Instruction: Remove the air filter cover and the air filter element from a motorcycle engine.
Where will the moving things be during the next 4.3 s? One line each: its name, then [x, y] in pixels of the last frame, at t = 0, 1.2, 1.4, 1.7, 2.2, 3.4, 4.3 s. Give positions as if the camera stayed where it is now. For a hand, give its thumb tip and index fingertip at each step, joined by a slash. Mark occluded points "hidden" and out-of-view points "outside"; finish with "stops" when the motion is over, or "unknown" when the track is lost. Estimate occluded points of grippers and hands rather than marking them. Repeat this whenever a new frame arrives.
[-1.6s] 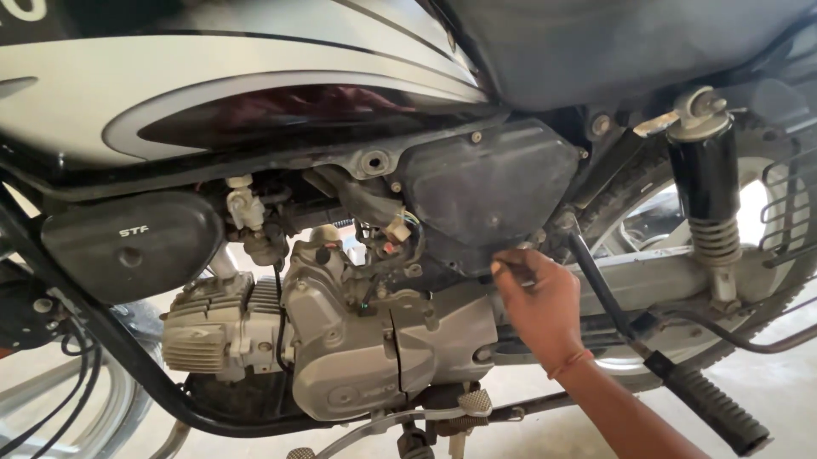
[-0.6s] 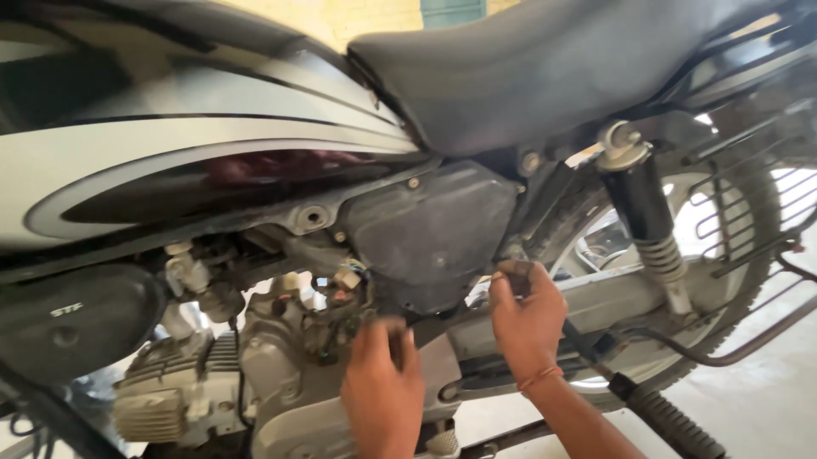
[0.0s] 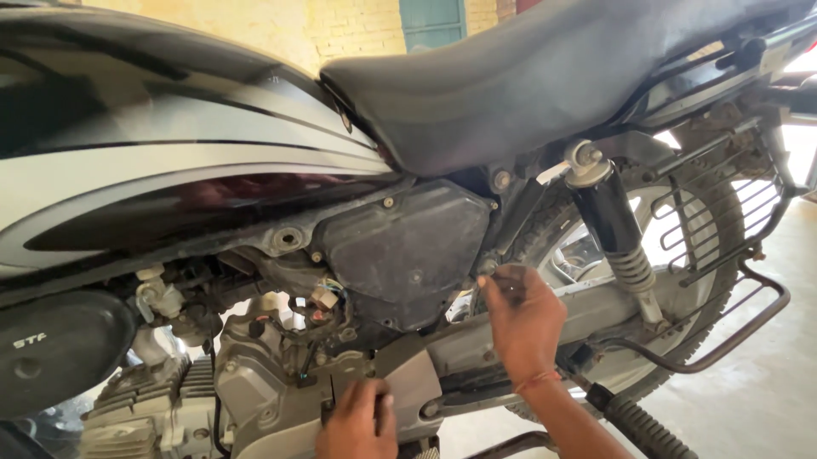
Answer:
left hand: [386, 399]/[381, 385] [359, 368]/[355, 364] [358, 359]/[355, 353] [401, 329]/[392, 312] [333, 262]/[316, 252] [322, 279]/[311, 273] [328, 271]/[314, 276]
right hand: [485, 278]/[499, 275] [499, 275]/[506, 265] [495, 260]/[504, 242] [491, 266]/[502, 243] [485, 272]/[501, 243] [454, 290]/[486, 245] [448, 305]/[492, 245]

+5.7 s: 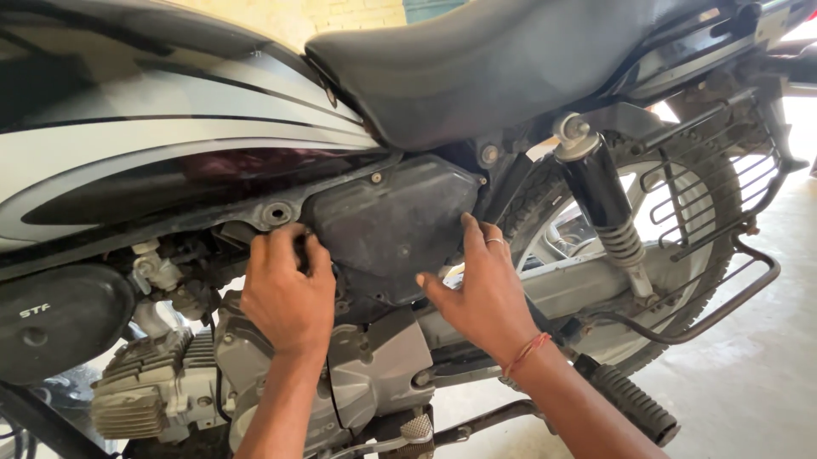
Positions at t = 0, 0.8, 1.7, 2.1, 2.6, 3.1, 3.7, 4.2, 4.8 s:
left hand: [313, 236]/[301, 235] [317, 237]/[309, 231] [319, 240]/[305, 234] [324, 243]/[312, 236] [323, 242]/[315, 234] [323, 239]/[309, 235] [323, 240]/[312, 237] [332, 265]/[321, 266] outside
right hand: [424, 278]/[473, 214] [383, 306]/[376, 232] [382, 316]/[374, 244] [382, 323]/[363, 244] [381, 326]/[361, 248] [383, 326]/[364, 247] [384, 328]/[364, 251] [383, 328]/[361, 255] [385, 313]/[360, 251]

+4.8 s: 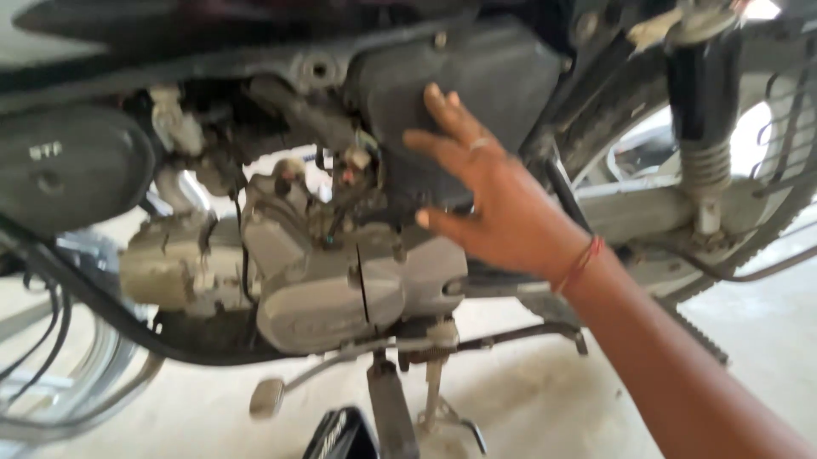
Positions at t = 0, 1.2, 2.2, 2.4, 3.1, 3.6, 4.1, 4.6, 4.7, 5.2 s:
left hand: [535, 426]/[537, 415] [411, 108]/[407, 76] [452, 63]/[445, 64] [450, 64]/[441, 68] [418, 35]/[423, 32] [421, 31]/[432, 29] [423, 34]/[432, 31] [417, 29]/[439, 29] [419, 27]/[439, 28] [419, 23]/[436, 23]
right hand: [427, 220]/[408, 136] [470, 194]/[442, 156] [455, 185]/[442, 151] [449, 185]/[439, 152] [431, 170]/[420, 137] [426, 171]/[414, 139] stops

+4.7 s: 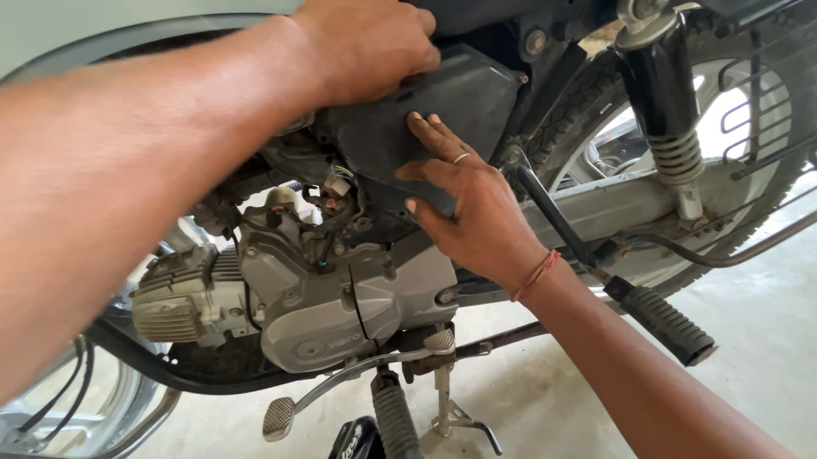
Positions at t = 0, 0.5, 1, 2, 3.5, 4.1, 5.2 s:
left hand: [397, 71]/[415, 69] [396, 67]/[412, 65] [397, 75]/[412, 71] [396, 66]/[406, 64] [396, 75]/[415, 69] [405, 67]/[414, 65] [417, 73]/[418, 74]
right hand: [417, 205]/[401, 177] [414, 206]/[401, 177] [415, 206]/[401, 179] [416, 210]/[401, 183] [417, 212]/[403, 185] [418, 214]/[404, 189] [428, 213]/[416, 189]

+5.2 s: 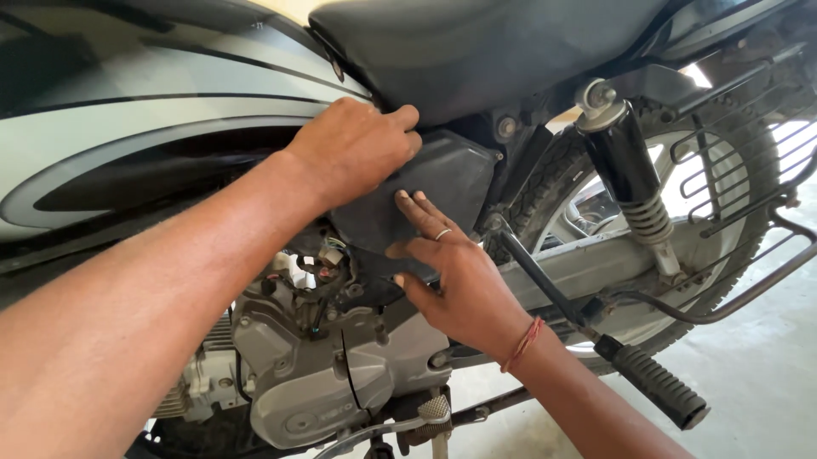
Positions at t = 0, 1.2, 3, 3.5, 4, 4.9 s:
right hand: [404, 279]/[391, 257] [405, 278]/[394, 258] [420, 281]/[402, 258] [427, 256]/[415, 240] [451, 197]/[458, 177] [464, 185]/[466, 171]

